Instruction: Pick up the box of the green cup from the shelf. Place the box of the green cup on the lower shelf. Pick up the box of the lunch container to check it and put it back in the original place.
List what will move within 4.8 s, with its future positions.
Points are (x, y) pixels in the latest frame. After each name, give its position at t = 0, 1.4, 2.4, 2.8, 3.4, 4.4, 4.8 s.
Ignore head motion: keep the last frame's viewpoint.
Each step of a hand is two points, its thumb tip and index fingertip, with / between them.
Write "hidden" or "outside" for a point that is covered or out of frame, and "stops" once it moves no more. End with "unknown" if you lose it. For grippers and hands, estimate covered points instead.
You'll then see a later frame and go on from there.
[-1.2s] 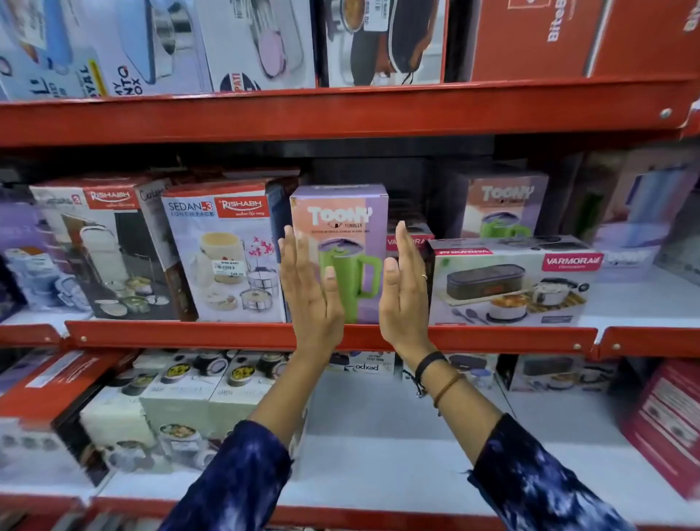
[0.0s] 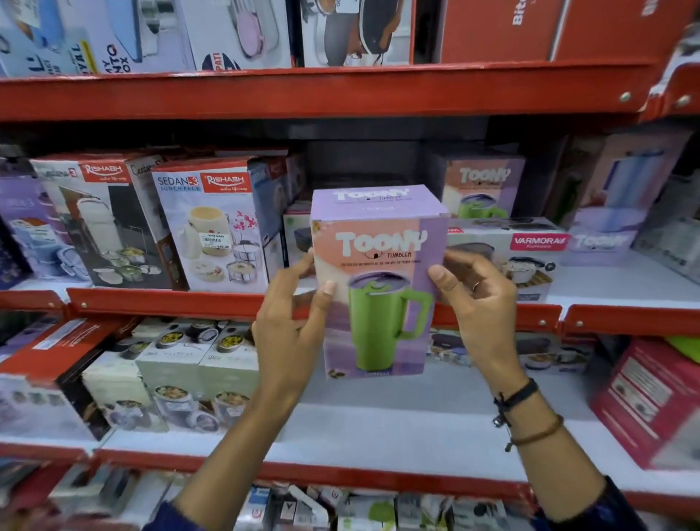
purple Toony green tumbler box: (377, 285) (415, 395) stops
white Varmora lunch container box: (501, 261) (501, 261) (480, 243) (465, 262) (441, 279) (344, 257) (344, 258)
left hand: (325, 282)/(316, 258) (381, 401)/(376, 376) (391, 251)/(390, 233) (369, 269)/(367, 247) (345, 288)/(344, 268) (334, 275)/(309, 247) (337, 290)/(324, 263)
right hand: (434, 264)/(440, 249) (444, 397)/(449, 377) (571, 246)/(563, 231) (554, 271)/(559, 248) (537, 285)/(544, 260) (398, 273)/(421, 235) (410, 282)/(429, 252)

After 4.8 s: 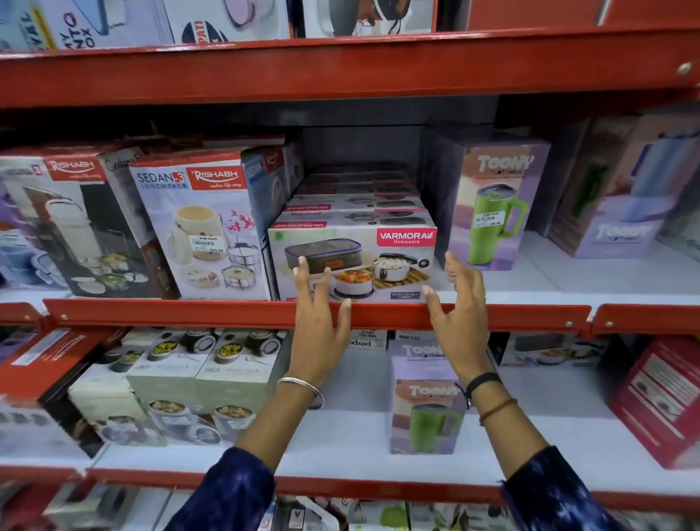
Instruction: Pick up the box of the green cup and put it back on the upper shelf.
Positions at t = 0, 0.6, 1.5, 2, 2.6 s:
purple Toony green tumbler box: (427, 408) (430, 404) (461, 425) (494, 417) (542, 217)
left hand: (346, 296)/(331, 266) (393, 417)/(377, 387) (408, 402)/(405, 393) (432, 391)/(427, 380) (480, 241)/(467, 212)
right hand: (427, 285)/(447, 252) (459, 417)/(467, 389) (518, 414)/(512, 394) (563, 400)/(559, 384) (590, 236)/(608, 203)

